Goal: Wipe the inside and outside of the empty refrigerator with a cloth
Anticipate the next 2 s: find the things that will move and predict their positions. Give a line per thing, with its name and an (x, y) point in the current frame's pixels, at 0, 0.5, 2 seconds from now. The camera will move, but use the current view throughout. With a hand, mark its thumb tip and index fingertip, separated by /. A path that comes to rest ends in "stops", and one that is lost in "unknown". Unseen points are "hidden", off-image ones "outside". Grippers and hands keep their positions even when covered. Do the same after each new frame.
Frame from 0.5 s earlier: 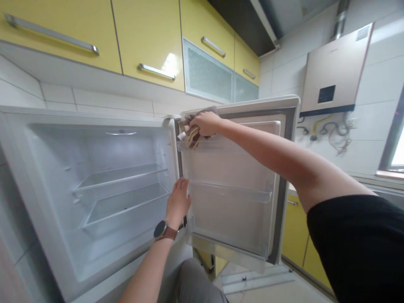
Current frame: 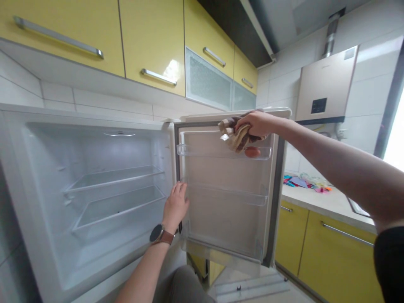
brown patterned cleaning cloth: (240, 133) (277, 138) hidden
right hand: (250, 129)/(238, 129) (282, 148)/(278, 138) unknown

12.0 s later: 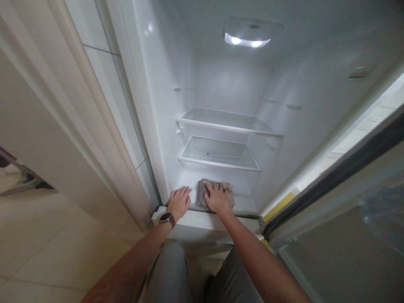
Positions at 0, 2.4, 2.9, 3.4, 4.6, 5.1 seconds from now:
brown patterned cleaning cloth: (215, 194) hidden (233, 166) (234, 179) (221, 195) (219, 189)
left hand: (188, 196)/(192, 191) (184, 233)/(193, 218) (185, 232)/(194, 217) (186, 228)/(195, 216) stops

